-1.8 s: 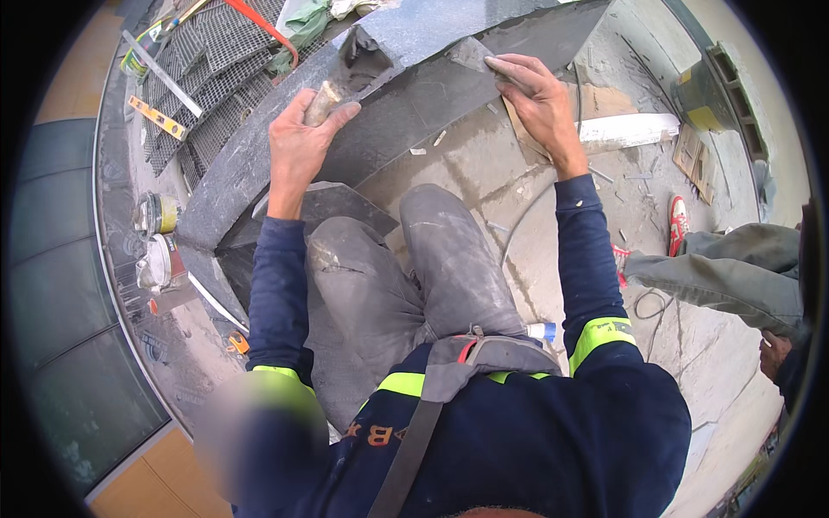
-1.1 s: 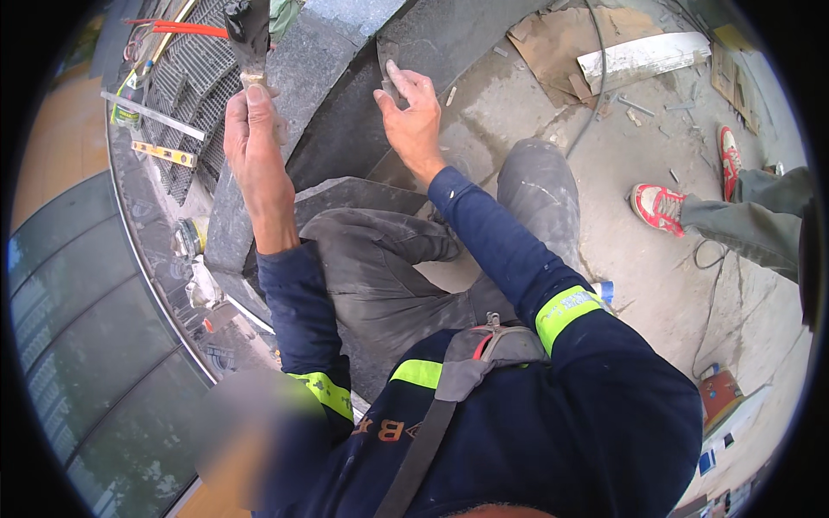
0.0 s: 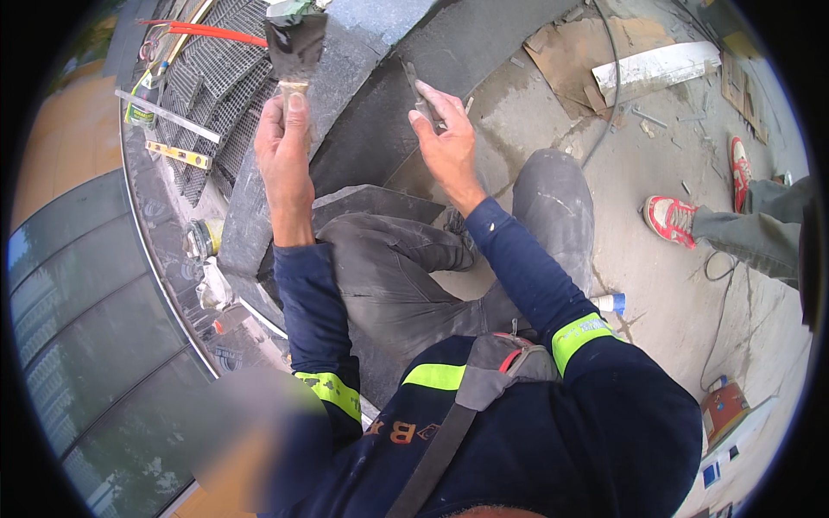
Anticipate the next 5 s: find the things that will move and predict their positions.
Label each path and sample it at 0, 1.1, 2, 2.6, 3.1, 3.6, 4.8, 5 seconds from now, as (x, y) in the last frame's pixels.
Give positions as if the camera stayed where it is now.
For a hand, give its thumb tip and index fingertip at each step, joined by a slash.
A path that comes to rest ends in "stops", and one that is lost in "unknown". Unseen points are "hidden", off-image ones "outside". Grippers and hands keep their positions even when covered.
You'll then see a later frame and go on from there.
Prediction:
wide wooden-handled putty knife with dark adhesive: (295, 58) (277, 51) (295, 40) (295, 40) (340, 44) (300, 66) (295, 135) (294, 133)
small gray metal putty knife: (414, 84) (416, 81) (404, 106) (415, 103) (428, 10) (451, 44) (418, 57) (418, 57)
left hand: (297, 99)/(312, 98) (279, 92)/(292, 83) (295, 70)/(307, 66) (296, 69)/(307, 65) (304, 82)/(299, 72) (278, 112)/(274, 102) (282, 172)/(281, 164) (280, 174)/(278, 164)
right hand: (419, 114)/(424, 85) (435, 101)/(430, 87) (411, 115)/(414, 109) (424, 111)/(429, 98) (480, 32)/(452, 10) (481, 69)/(470, 33) (428, 75)/(430, 50) (430, 76)/(431, 52)

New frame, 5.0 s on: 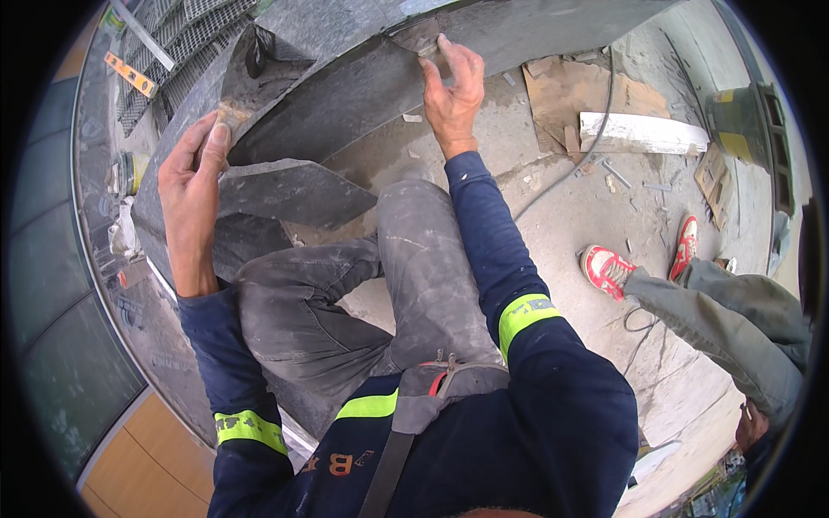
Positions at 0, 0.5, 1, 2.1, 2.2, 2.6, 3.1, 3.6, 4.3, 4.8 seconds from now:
wide wooden-handled putty knife with dark adhesive: (253, 82) (254, 73) (257, 74) (307, 95) (314, 82) (276, 17) (280, 13) (282, 10) (289, 7) (358, 17)
small gray metal putty knife: (422, 39) (423, 68) (410, 49) (376, 96) (382, 85) (428, 67) (375, 65) (359, 73) (348, 95) outside
left hand: (220, 130)/(222, 116) (221, 120)/(224, 109) (223, 122)/(225, 109) (270, 122)/(284, 111) (274, 113)/(292, 101) (238, 63)/(258, 47) (244, 59)/(261, 42) (245, 55)/(264, 41) (249, 51)/(268, 37) (300, 54)/(323, 44)
right hand: (425, 63)/(441, 39) (434, 97)/(446, 69) (419, 79)/(432, 50) (411, 125)/(402, 81) (419, 113)/(409, 70) (420, 100)/(437, 69) (351, 106)/(374, 78) (345, 119)/(363, 87) (352, 140)/(359, 106) (493, 40)/outside

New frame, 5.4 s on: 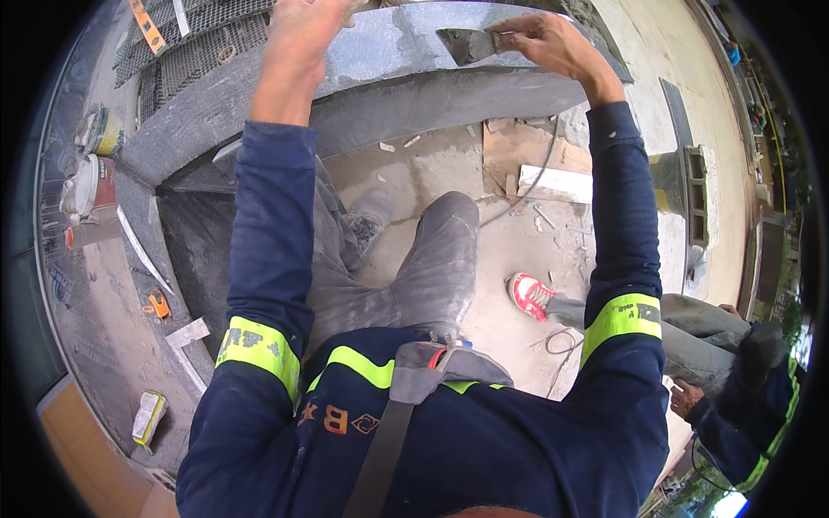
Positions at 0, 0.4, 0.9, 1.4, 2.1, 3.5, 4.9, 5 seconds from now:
wide wooden-handled putty knife with dark adhesive: hidden hidden hidden hidden (430, 14) outside outside outside
small gray metal putty knife: (474, 45) (435, 66) (439, 65) (450, 59) (532, 12) (415, 101) stops
left hand: outside outside outside outside (391, 27)/(391, 29) (396, 5)/(395, 6) (374, 7)/(376, 10) (374, 9)/(377, 11)
right hand: (506, 41)/(499, 30) (457, 49)/(464, 44) (459, 49)/(463, 41) (468, 43)/(476, 38) (547, 1)/(533, 9) (418, 111)/(427, 106) (410, 114)/(409, 113) (408, 114)/(408, 112)

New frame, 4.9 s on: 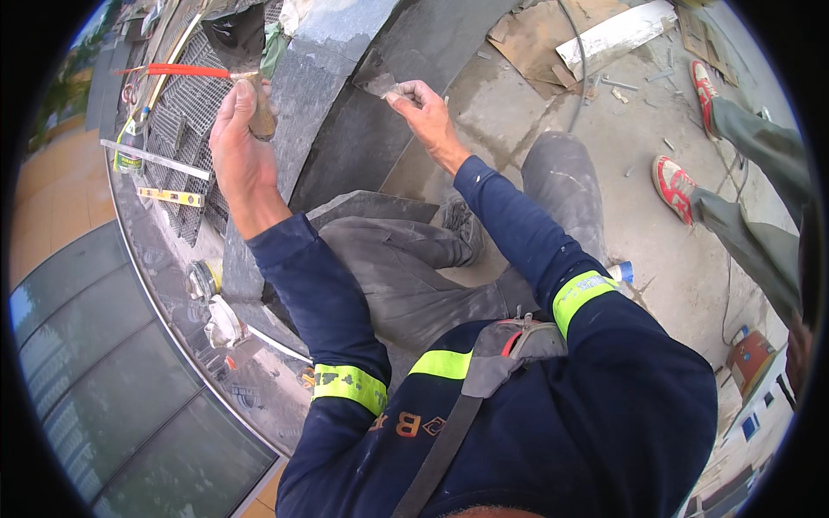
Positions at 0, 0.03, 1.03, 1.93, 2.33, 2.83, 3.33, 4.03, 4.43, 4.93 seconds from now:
wide wooden-handled putty knife with dark adhesive: (238, 47) (240, 46) (249, 40) (257, 37) (256, 41) (343, 45) (320, 30) (284, 16) (289, 13) (284, 22)
small gray metal putty knife: (381, 84) (381, 85) (396, 85) (386, 89) (382, 89) (400, 0) outside (445, 20) (400, 43) (393, 51)
left hand: (239, 87)/(253, 77) (240, 87)/(254, 78) (247, 79)/(256, 72) (253, 78)/(262, 70) (251, 80)/(260, 72) (310, 79)/(317, 73) (303, 66)/(305, 62) (274, 52)/(266, 52) (276, 51)/(272, 51) (274, 59)/(268, 61)
right hand: (390, 97)/(394, 94) (389, 98)/(393, 94) (406, 107)/(412, 106) (398, 116)/(396, 93) (397, 119)/(392, 97) (444, 32)/(425, 4) (494, 29)/(478, 4) (470, 52)/(461, 25) (410, 69)/(416, 48) (404, 73)/(406, 53)

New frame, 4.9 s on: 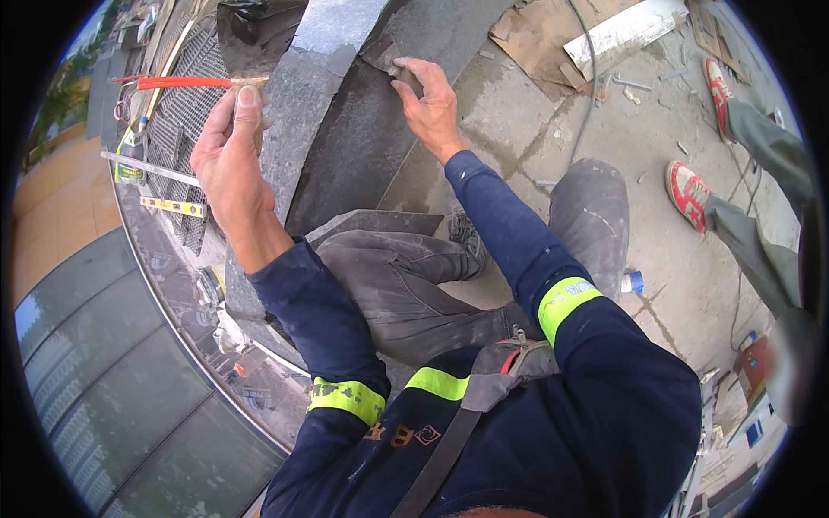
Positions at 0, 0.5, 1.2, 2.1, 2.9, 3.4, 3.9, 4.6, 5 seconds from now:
wide wooden-handled putty knife with dark adhesive: (255, 44) (265, 32) (265, 32) (302, 45) (311, 75) (313, 97) (241, 126) (244, 125) (248, 116)
small gray metal putty knife: (386, 61) (393, 46) (371, 79) (396, 11) (359, 26) (334, 4) (373, 51) (362, 33) (381, 44)
left hand: (247, 90)/(245, 88) (252, 78)/(250, 75) (253, 79)/(248, 77) (281, 90)/(280, 82) (286, 112)/(274, 104) (287, 130)/(275, 120) (236, 164)/(221, 161) (237, 161)/(222, 157) (241, 159)/(228, 152)
right hand: (399, 85)/(401, 63) (399, 86)/(405, 54) (382, 120)/(383, 87) (428, 56)/(419, 19) (433, 5)/outside outside (411, 31)/(399, 28) (384, 7)/(370, 9) (413, 16)/(398, 15)

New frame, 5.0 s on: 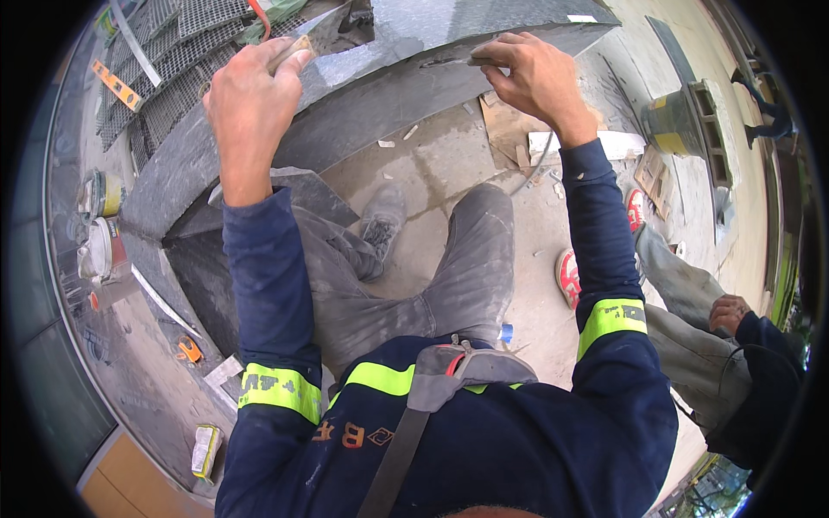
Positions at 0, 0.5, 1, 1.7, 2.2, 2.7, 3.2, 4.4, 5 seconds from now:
wide wooden-handled putty knife with dark adhesive: (335, 30) (336, 30) (347, 31) (392, 32) (427, 70) (387, 0) outside outside (403, 25)
small gray metal putty knife: (453, 61) (437, 57) (474, 21) (551, 22) (493, 59) (510, 47) (435, 79) (441, 58) (554, 57)
left hand: (301, 55)/(286, 42) (304, 54)/(287, 41) (310, 58)/(293, 42) (345, 55)/(358, 45) (381, 69)/(390, 62) (347, 30)/(360, 26) (335, 14)/(336, 11) (339, 18)/(336, 14) (365, 41)/(366, 36)
right hand: (491, 62)/(480, 53) (464, 58)/(456, 49) (510, 39)/(504, 23) (554, 36)/outside (560, 63)/(531, 55) (549, 69)/(542, 51) (472, 92)/(459, 80) (473, 67)/(464, 51) (576, 89)/(557, 73)

